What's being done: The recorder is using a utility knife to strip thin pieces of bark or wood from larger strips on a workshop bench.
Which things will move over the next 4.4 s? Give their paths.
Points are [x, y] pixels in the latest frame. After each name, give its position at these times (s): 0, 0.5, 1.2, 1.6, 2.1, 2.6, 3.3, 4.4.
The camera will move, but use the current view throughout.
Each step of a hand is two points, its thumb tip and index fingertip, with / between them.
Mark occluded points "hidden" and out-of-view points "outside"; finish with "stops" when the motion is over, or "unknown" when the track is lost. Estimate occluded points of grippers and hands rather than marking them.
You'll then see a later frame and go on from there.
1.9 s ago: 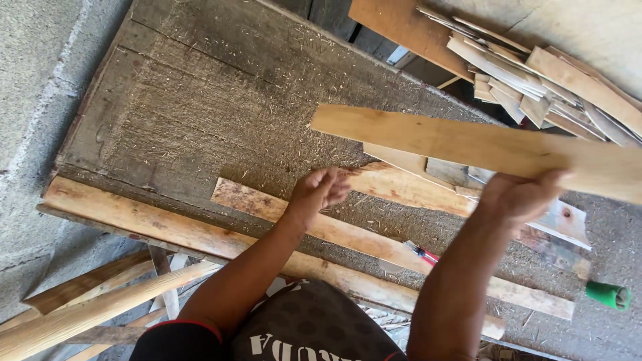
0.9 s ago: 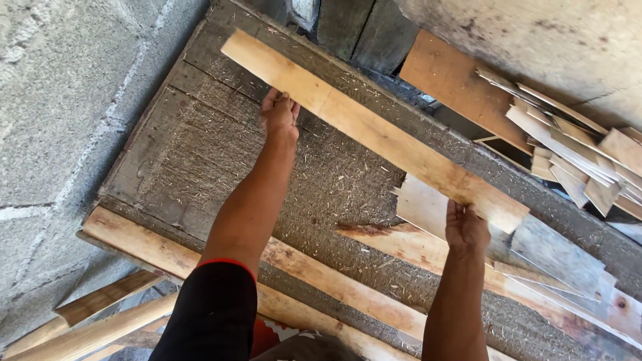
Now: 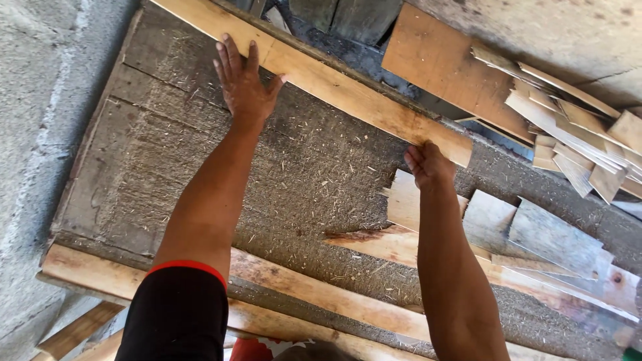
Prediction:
long pale yellow wood strip: [313, 77] [307, 67] [308, 62] [311, 57] [310, 57] [304, 60] [315, 76] [332, 302]
red utility knife: [433, 321] [433, 321] [433, 321] [433, 321] [433, 321] [433, 321] hidden [445, 330]
left hand: [288, 74]/[251, 41] [283, 73]/[250, 38] [281, 69]/[250, 36] [282, 67]/[248, 35] [279, 70]/[248, 35] [281, 74]/[247, 33] [244, 67]/[225, 53] [220, 188]/[223, 177]
right hand: [430, 142]/[424, 143] [429, 137]/[425, 148] [452, 150]/[466, 146] [449, 150]/[464, 147] [436, 154]/[470, 141] [441, 151]/[476, 136] [472, 166]/[472, 170] [451, 353]/[449, 327]

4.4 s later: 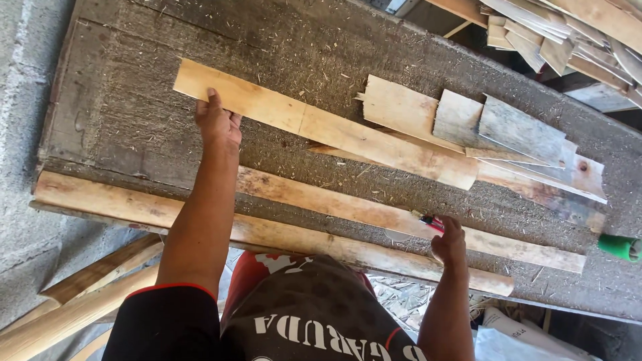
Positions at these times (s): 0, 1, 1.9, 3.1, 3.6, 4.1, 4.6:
long pale yellow wood strip: [323, 127] [300, 116] [244, 98] stops
red utility knife: [433, 224] [390, 169] [216, 65] [218, 69] [225, 71] [217, 70] [231, 75]
left hand: [210, 90]/[212, 83] [264, 98]/[232, 72] [271, 102]/[224, 79] [261, 96]/[222, 77] [212, 71]/[160, 92] [209, 66]/[153, 92] [210, 67]/[148, 90]
right hand: [440, 239]/[437, 217] [396, 176]/[397, 169] [251, 74]/[227, 60] [247, 76]/[229, 64] [253, 71]/[236, 65] [246, 74]/[226, 64] [262, 80]/[237, 68]

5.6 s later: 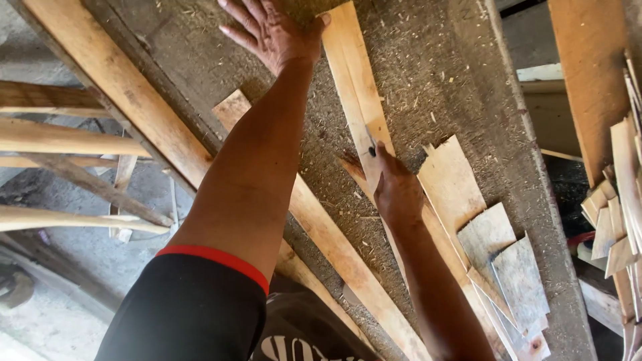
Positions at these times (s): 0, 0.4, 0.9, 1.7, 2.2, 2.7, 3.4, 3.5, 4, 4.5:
long pale yellow wood strip: [370, 162] [370, 162] [383, 175] [387, 176] [384, 180] [372, 191] [387, 257] [382, 251] [391, 240] [399, 241]
red utility knife: [374, 152] [379, 173] [385, 217] [381, 215] [383, 215] [368, 242] [367, 249] stops
left hand: [327, 12]/outside [329, 20]/outside [337, 9]/outside [359, 89]/[352, 36] [359, 60]/[358, 42] [327, 49]/[332, 37] [334, 127]/[346, 105] [335, 131]/[349, 107] [344, 122]/[350, 100] [362, 118]/[364, 113]
right hand: [383, 168]/[381, 143] [387, 185]/[384, 162] [372, 221]/[406, 205] [385, 218]/[404, 204] [378, 220]/[400, 208] [361, 244]/[379, 238] [378, 220]/[388, 211] [380, 194]/[395, 184] [393, 147]/[420, 140] [397, 148]/[417, 135]

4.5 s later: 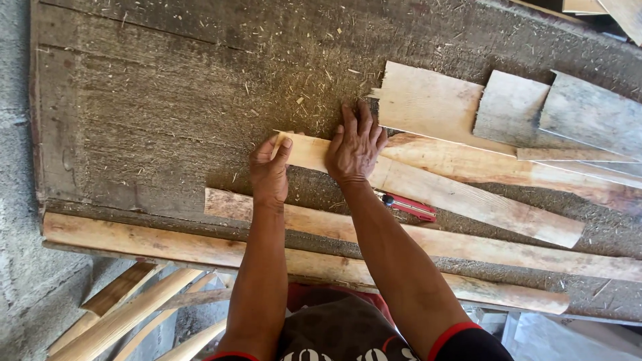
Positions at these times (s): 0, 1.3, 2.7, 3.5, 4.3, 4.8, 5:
left hand: [289, 139]/[290, 133] [301, 136]/[303, 130] [275, 140]/[270, 127] [333, 144]/[289, 119] [283, 148]/[260, 149] [277, 146]/[269, 141] [272, 143]/[265, 137]
right hand: [340, 128]/[346, 104] [341, 114]/[349, 95] [344, 121]/[347, 102] [497, 184]/[529, 181] [473, 213]/[493, 192] [455, 223]/[470, 194] [455, 225]/[470, 195]

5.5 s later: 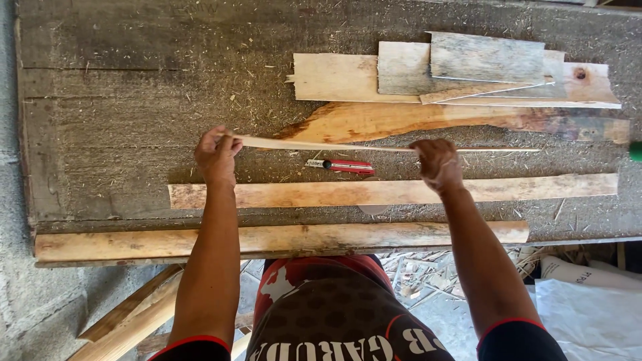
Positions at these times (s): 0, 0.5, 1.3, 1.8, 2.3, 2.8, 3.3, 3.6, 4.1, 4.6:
long pale yellow wood strip: [379, 148] [391, 136] [392, 126] [392, 129] [393, 130] [402, 123] [397, 123] [398, 123] [412, 122] [407, 117]
left hand: [232, 132]/[227, 126] [258, 130]/[254, 123] [259, 126]/[254, 122] [259, 128]/[257, 127] [263, 125]/[255, 119] [263, 121]/[266, 126] [264, 117]/[266, 123] [262, 122]/[261, 127] [269, 123]/[268, 120] [267, 133]/[256, 119]
right hand: [416, 150]/[410, 147] [373, 124]/[365, 112] [323, 99]/[328, 85] [322, 102]/[327, 89] [306, 94]/[321, 91] [298, 87]/[309, 78] [298, 83]/[308, 76] [295, 84]/[306, 71] [284, 91]/[298, 72] [286, 84]/[292, 73]

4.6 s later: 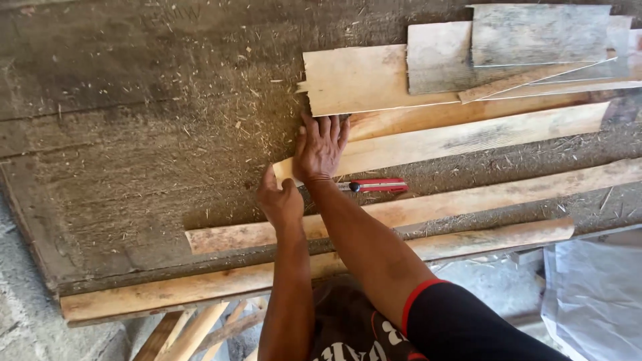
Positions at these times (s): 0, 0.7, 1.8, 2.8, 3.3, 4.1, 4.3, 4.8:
long pale yellow wood strip: [437, 142] [430, 144] [430, 144] [405, 168] outside [545, 247] [530, 250] [411, 194]
left hand: [284, 180]/[270, 163] [245, 148]/[226, 136] [247, 158]/[213, 138] [291, 247]/[266, 233] [354, 268]/[348, 251] [324, 261]/[319, 247] [313, 268]/[304, 251] [287, 241]/[285, 244]
right hand: [301, 127]/[306, 111] [409, 138]/[407, 127] [464, 139]/[497, 116] [424, 191]/[416, 156] outside [627, 250]/[635, 240] [588, 257]/[593, 248] [458, 198]/[443, 193]

